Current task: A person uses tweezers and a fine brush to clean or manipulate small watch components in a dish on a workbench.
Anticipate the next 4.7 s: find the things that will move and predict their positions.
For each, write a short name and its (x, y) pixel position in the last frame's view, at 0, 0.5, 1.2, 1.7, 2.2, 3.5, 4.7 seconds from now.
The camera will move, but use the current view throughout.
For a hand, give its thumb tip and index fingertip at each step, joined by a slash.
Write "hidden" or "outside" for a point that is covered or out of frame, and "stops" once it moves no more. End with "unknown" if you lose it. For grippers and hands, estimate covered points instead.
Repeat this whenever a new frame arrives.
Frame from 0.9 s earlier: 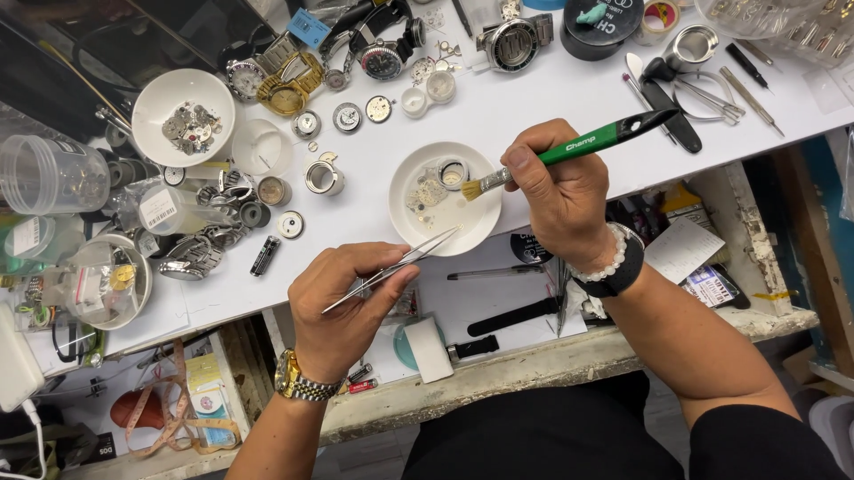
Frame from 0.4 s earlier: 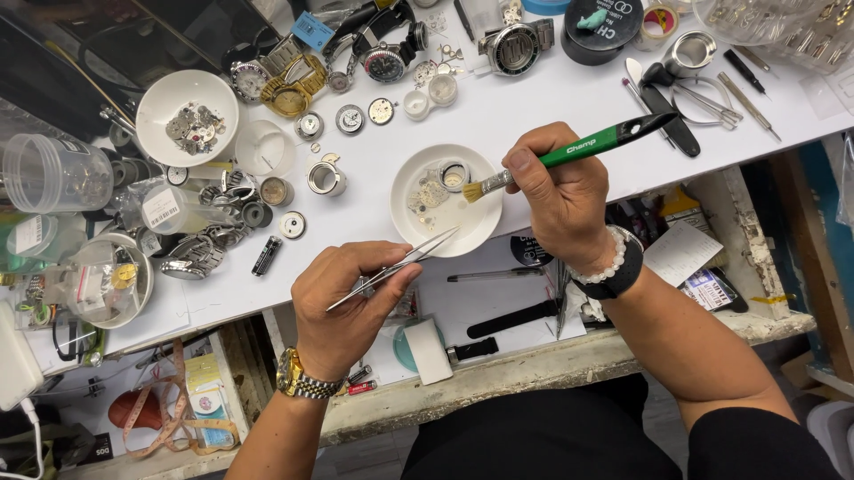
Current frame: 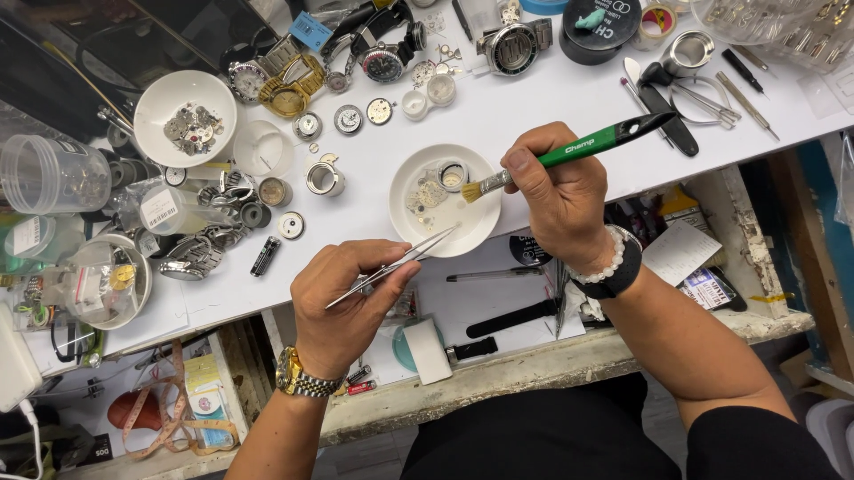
metal tweezers: (392, 267) (392, 262) (393, 257) (352, 251) (347, 262) (374, 251) (381, 231)
green-handled brush: (570, 151) (451, 188) (468, 190) (530, 181) (499, 201) (523, 184) (552, 172)
left hand: (414, 262)/(403, 249) (417, 248)/(407, 243) (412, 247)/(403, 244) (376, 241)/(362, 232) (373, 258)/(357, 245) (398, 241)/(387, 234) (407, 236)/(390, 215)
right hand: (521, 148)/(510, 165) (423, 201)/(449, 200) (425, 198)/(445, 196) (464, 190)/(470, 193) (437, 201)/(440, 194) (463, 190)/(467, 193) (492, 171)/(496, 174)

